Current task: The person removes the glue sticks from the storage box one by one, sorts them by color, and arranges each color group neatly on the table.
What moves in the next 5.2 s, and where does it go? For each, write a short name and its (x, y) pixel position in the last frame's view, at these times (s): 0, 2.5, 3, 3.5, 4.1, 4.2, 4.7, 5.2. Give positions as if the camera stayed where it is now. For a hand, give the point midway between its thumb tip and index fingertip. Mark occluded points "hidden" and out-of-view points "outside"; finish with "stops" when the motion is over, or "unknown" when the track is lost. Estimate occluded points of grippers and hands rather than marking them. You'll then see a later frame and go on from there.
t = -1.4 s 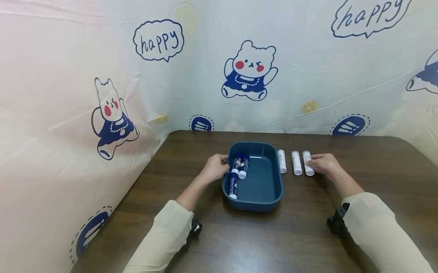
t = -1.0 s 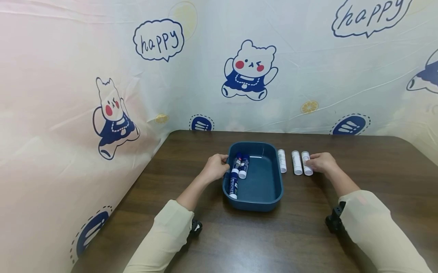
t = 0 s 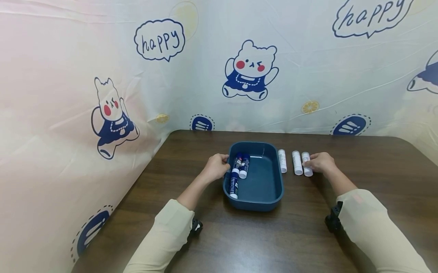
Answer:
right hand: (302, 163) (302, 161) (300, 161) (301, 161) (304, 156) (304, 154) (296, 149) (281, 144)

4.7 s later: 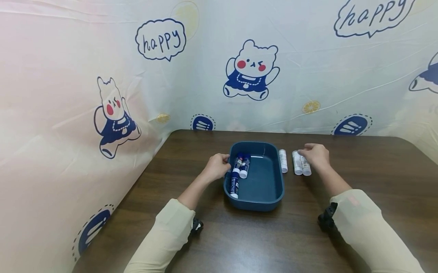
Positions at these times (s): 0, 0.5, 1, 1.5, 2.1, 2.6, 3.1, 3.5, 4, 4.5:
blue glue stick with white base: (245, 167) (245, 167) (245, 167) (245, 167) (245, 167) (244, 166) (246, 165) (247, 165) (245, 161) (245, 154)
right hand: (297, 149) (282, 144) (263, 146) (249, 152) (243, 158) (239, 166) (239, 168) (242, 164) (241, 161) (241, 154)

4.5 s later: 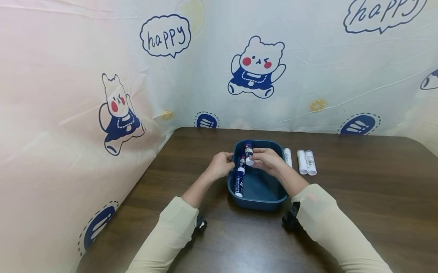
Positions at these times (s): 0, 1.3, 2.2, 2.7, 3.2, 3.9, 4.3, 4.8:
blue glue stick with white base: (249, 152) (265, 146) (284, 155) (298, 160) (300, 172) (297, 180) (295, 185) (294, 185)
right hand: (245, 153) (262, 147) (282, 157) (295, 163) (296, 174) (293, 182) (292, 188) (289, 190)

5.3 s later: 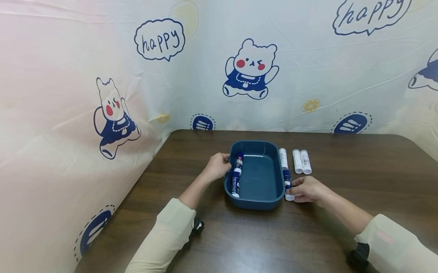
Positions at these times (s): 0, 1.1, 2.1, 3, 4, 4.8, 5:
right hand: (284, 190) (286, 188) (281, 165) (258, 161) (238, 173) (231, 180) (231, 181)

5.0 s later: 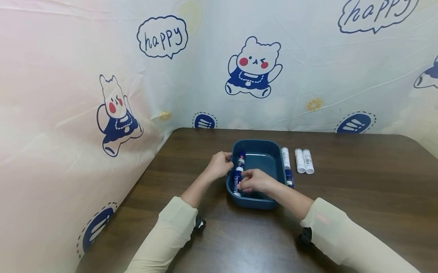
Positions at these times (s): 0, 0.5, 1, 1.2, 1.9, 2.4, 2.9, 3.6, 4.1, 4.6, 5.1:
blue glue stick with white base: (237, 184) (237, 183) (237, 182) (237, 182) (237, 181) (236, 180) (236, 178) (237, 171) (236, 167) (245, 165) (259, 160)
right hand: (233, 180) (232, 182) (231, 184) (230, 184) (233, 182) (232, 179) (232, 176) (233, 169) (234, 166) (242, 163) (256, 160)

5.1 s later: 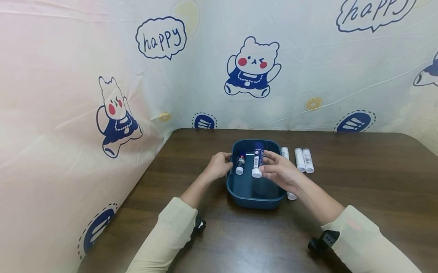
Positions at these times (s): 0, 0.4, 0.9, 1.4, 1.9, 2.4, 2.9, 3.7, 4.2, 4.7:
blue glue stick with white base: (258, 160) (269, 161) (282, 163) (296, 167) (303, 173) (305, 177) (306, 182) (305, 185) (302, 185) (301, 185)
right hand: (255, 159) (267, 161) (281, 163) (294, 167) (301, 171) (302, 177) (303, 181) (302, 185) (299, 185) (297, 185)

